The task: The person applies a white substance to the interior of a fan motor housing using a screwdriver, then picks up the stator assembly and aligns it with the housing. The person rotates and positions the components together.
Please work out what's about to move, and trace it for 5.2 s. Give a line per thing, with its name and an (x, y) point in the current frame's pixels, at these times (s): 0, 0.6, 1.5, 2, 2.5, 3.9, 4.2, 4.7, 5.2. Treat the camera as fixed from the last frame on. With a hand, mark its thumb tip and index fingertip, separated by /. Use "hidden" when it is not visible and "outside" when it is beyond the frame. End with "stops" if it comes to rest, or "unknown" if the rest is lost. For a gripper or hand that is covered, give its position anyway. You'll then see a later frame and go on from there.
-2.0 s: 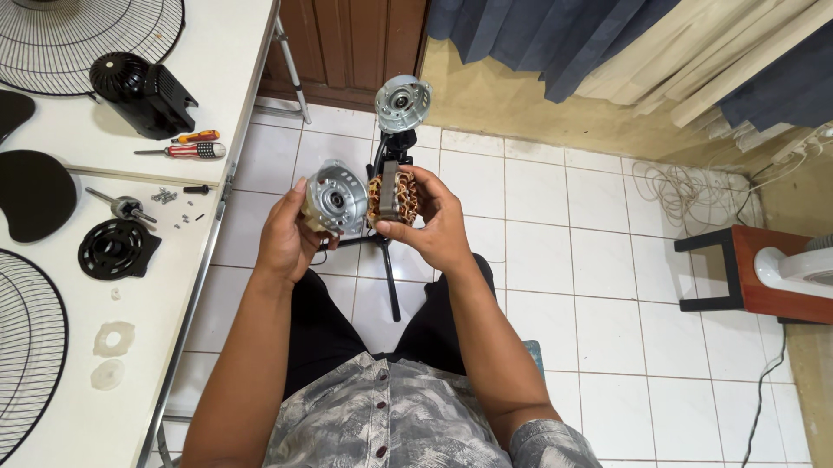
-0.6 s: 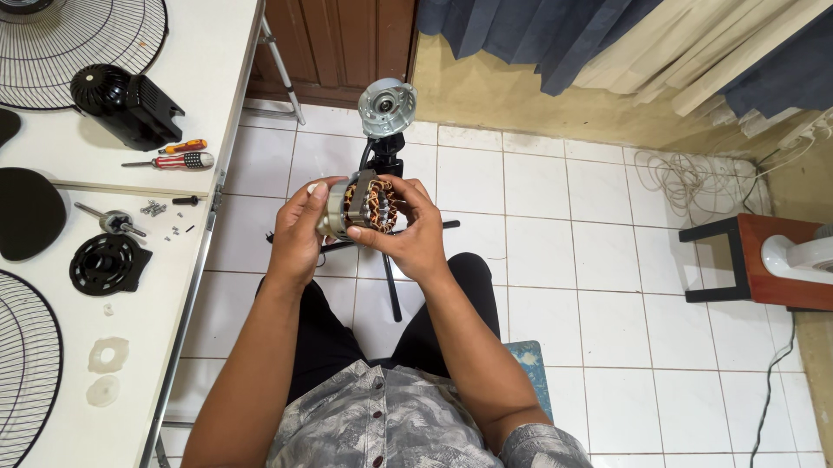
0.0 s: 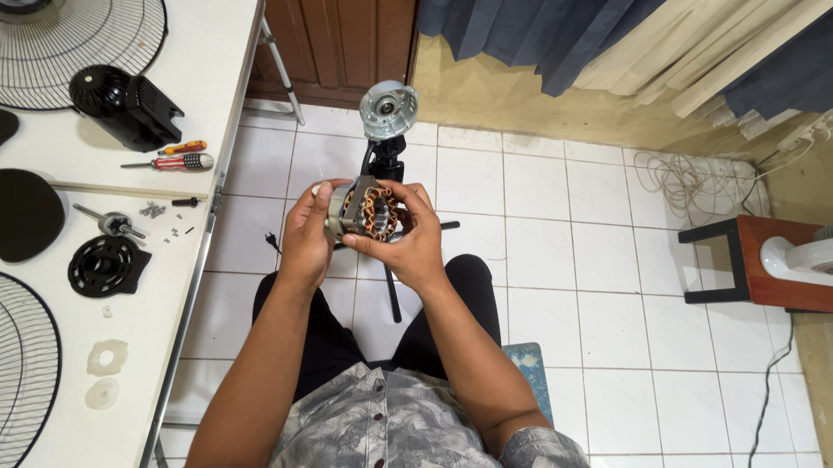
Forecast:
silver motor end housing with white gearbox: (338, 212) (340, 207) (355, 206) (360, 204) (345, 200) (321, 195) (323, 204) (324, 208) (332, 211)
stator with copper windings: (368, 212) (375, 211) (393, 200) (395, 193) (379, 192) (316, 199) (319, 209) (322, 216) (329, 217)
left hand: (322, 185)/(350, 184) (351, 233)/(347, 179) (343, 227)/(351, 175) (344, 199)/(357, 165) (334, 199)/(347, 172) (274, 189)/(313, 165) (276, 201)/(316, 167) (282, 208)/(313, 174) (290, 195)/(325, 178)
right hand: (345, 240)/(374, 183) (348, 246)/(379, 181) (375, 226)/(392, 174) (377, 205)/(394, 170) (372, 217)/(392, 165) (348, 222)/(362, 178) (351, 226)/(354, 198) (354, 239)/(357, 205) (370, 221)/(367, 210)

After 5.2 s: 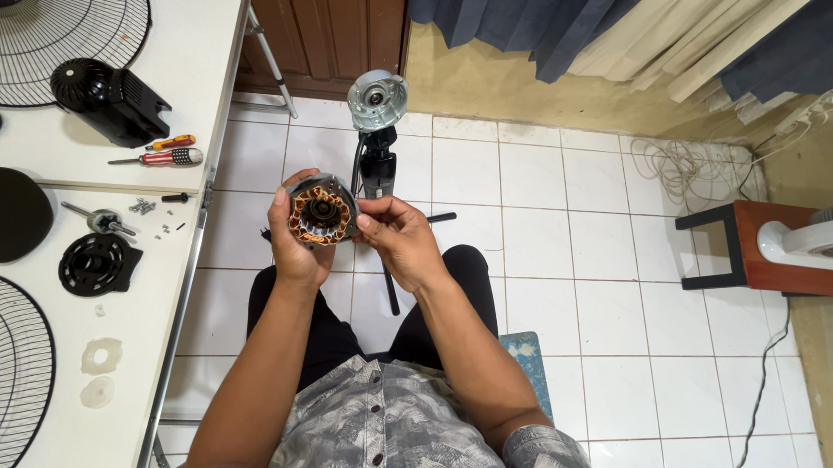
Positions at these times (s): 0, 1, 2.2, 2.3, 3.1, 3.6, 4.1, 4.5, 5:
silver motor end housing with white gearbox: (323, 207) (331, 209) (331, 205) (331, 204) (322, 195) (324, 195) (323, 203) (337, 203) (362, 200)
stator with copper windings: (320, 213) (328, 218) (331, 210) (331, 208) (301, 193) (302, 196) (312, 195) (338, 200) (383, 196)
left hand: (279, 191)/(316, 174) (294, 200)/(320, 178) (293, 189)/(319, 172) (293, 188)/(321, 173) (268, 187)/(306, 174) (275, 191)/(310, 176) (269, 184)/(313, 173) (305, 175)/(333, 172) (375, 160)/(371, 165)
right hand: (361, 217)/(359, 206) (365, 224)/(365, 216) (369, 216)/(366, 208) (369, 214)/(365, 203) (334, 228)/(338, 213) (336, 226)/(340, 216) (336, 225)/(340, 181) (345, 241)/(349, 162) (359, 226)/(376, 155)

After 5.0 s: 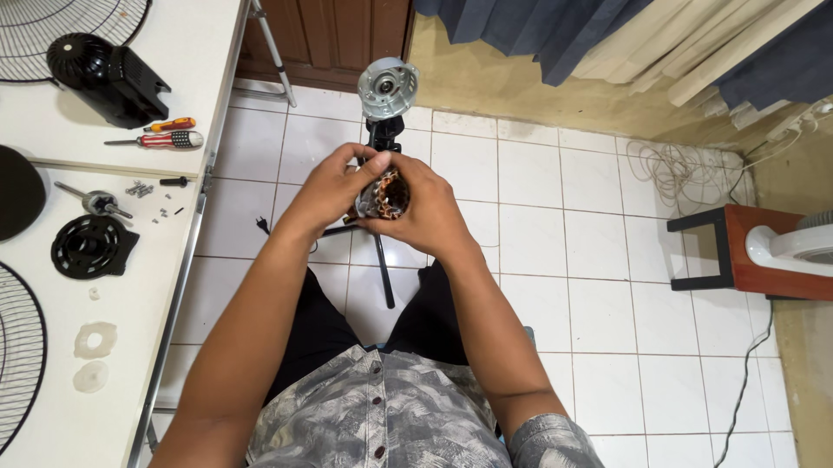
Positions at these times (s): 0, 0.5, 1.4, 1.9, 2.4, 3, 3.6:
silver motor end housing with white gearbox: (367, 198) (403, 168) (408, 136) (407, 135) (401, 139) (359, 172) (324, 195)
stator with copper windings: (388, 195) (433, 174) (434, 120) (426, 112) (419, 113) (387, 168) (331, 200)
left hand: (382, 158)/(377, 163) (373, 197)/(365, 155) (397, 185)/(375, 131) (400, 186)/(375, 132) (386, 186)/(372, 143) (332, 195)/(330, 167) (314, 199)/(318, 173)
right hand: (363, 224)/(383, 154) (403, 181)/(409, 159) (429, 118)/(422, 126) (413, 97)/(410, 122) (407, 108)/(411, 119) (352, 198)/(385, 141) (322, 227)/(325, 161)

